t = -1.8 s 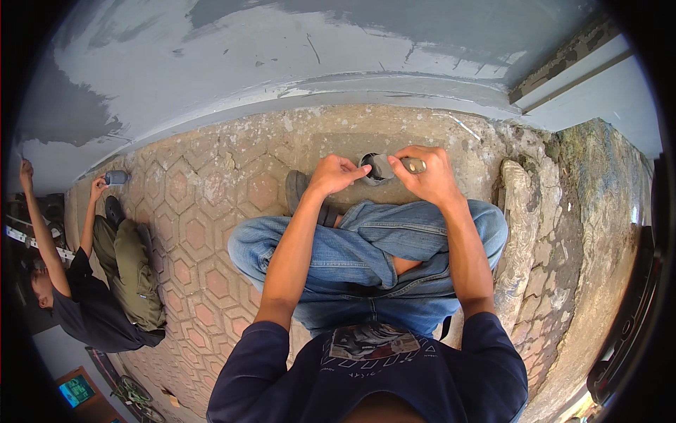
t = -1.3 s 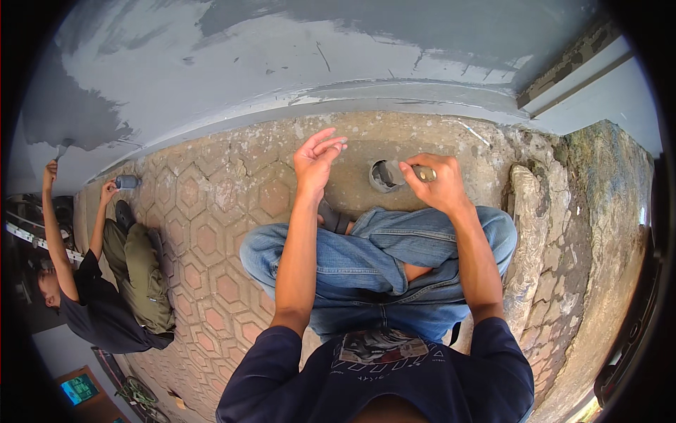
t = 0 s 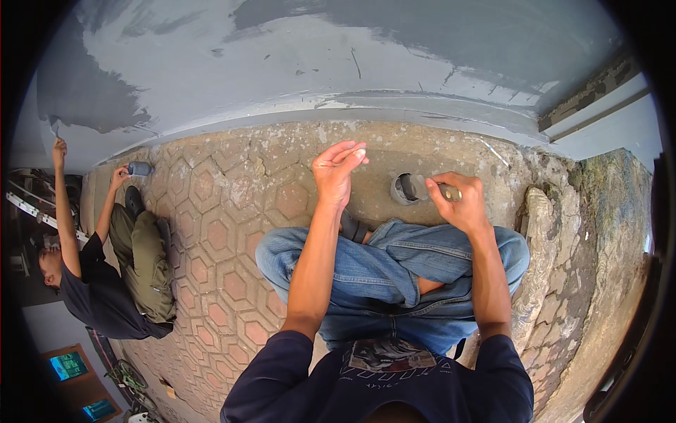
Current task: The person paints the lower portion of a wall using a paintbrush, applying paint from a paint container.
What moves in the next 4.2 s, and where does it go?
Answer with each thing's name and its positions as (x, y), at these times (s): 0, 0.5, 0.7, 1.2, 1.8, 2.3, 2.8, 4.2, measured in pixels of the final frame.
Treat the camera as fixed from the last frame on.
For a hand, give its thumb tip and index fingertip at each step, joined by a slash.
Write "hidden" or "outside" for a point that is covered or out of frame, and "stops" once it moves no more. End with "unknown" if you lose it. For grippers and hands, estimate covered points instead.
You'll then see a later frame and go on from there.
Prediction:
paintbrush with gray paint: (433, 188) (433, 189) (432, 190) (435, 189) (438, 188) (447, 188) (455, 190) (453, 198)
left hand: (359, 154)/(353, 141) (354, 145)/(349, 129) (353, 145)/(347, 127) (381, 159)/(377, 156) (404, 193)/(386, 202) (401, 189)/(391, 201) (400, 188)/(392, 199) (399, 187)/(393, 195)
right hand: (430, 182)/(434, 182) (430, 183)/(435, 182) (430, 183)/(435, 182) (433, 180)/(438, 182) (435, 181)/(442, 184) (447, 181)/(453, 186) (466, 184)/(468, 191) (465, 195)/(468, 203)

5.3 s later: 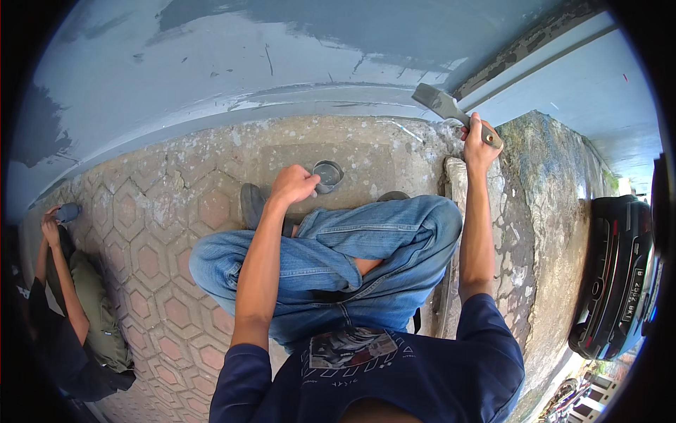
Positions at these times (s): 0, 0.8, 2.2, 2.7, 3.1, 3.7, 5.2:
paintbrush with gray paint: (454, 112) (363, 88) (455, 96) (361, 94) (437, 97) (370, 95) (456, 107)
right hand: (470, 114)/(464, 122) (362, 98)/(368, 90) (452, 98)/(457, 97) (362, 101)/(367, 95) (432, 97)/(434, 95) (369, 101)/(373, 98) (454, 103)/(455, 104)

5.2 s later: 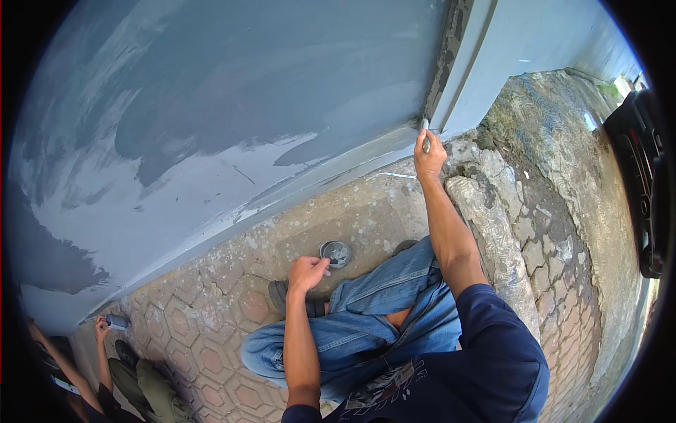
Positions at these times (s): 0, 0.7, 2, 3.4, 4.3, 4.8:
paintbrush with gray paint: (425, 133) (404, 141) (315, 177) (390, 125) (363, 117) (211, 215)
left hand: (326, 261)/(325, 268) (327, 258)/(327, 267) (330, 260)/(327, 268) (336, 254)/(331, 258) (337, 257)/(331, 259) (338, 257)/(327, 246)
right hand: (421, 131)/(423, 130) (435, 130)/(409, 134) (335, 191)/(336, 178) (384, 147)/(390, 139) (369, 142)/(374, 127) (233, 227)/(232, 210)

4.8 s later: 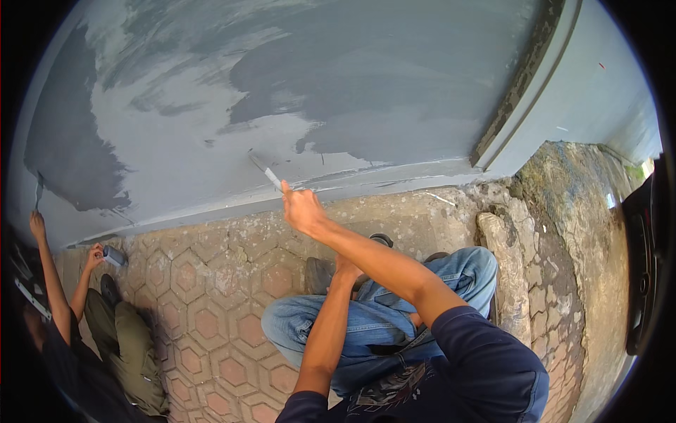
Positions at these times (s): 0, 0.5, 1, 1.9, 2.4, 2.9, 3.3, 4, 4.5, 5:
paintbrush with gray paint: (272, 178) (465, 164) (323, 182) (368, 178) (411, 171) (387, 175) (386, 164) (411, 158) (420, 139) (373, 158)
left hand: (375, 253)/(365, 243) (373, 252)/(365, 257) (374, 254)/(364, 250) (371, 252)/(362, 256) (372, 252)/(364, 257) (367, 254)/(358, 260) (363, 255)/(355, 262) (364, 255)/(354, 260) (365, 255)/(358, 259) (367, 254)/(359, 256)
right hand: (291, 195)/(293, 181) (455, 174)/(463, 168) (326, 200)/(330, 192) (366, 193)/(370, 189) (413, 182)/(418, 178) (384, 188)/(388, 184) (398, 179)/(397, 170) (408, 175)/(412, 168) (429, 159)/(431, 148) (377, 184)/(383, 170)

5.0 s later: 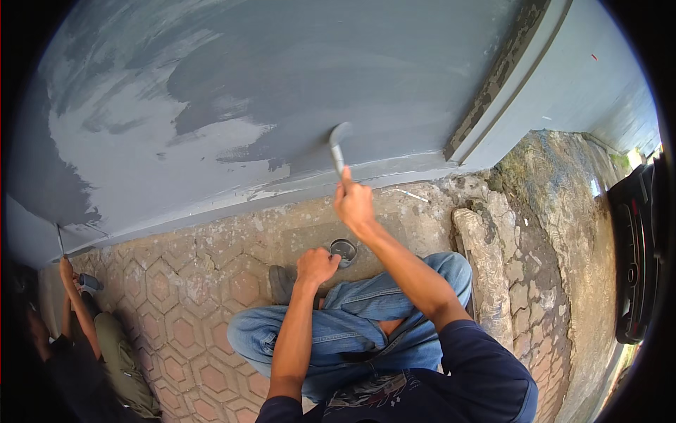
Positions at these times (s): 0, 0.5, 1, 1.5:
paintbrush with gray paint: (338, 157) (321, 140) (428, 138) (246, 182)
right hand: (343, 184)/(350, 168) (334, 163)/(337, 147) (418, 155)/(427, 147) (261, 203)/(264, 185)

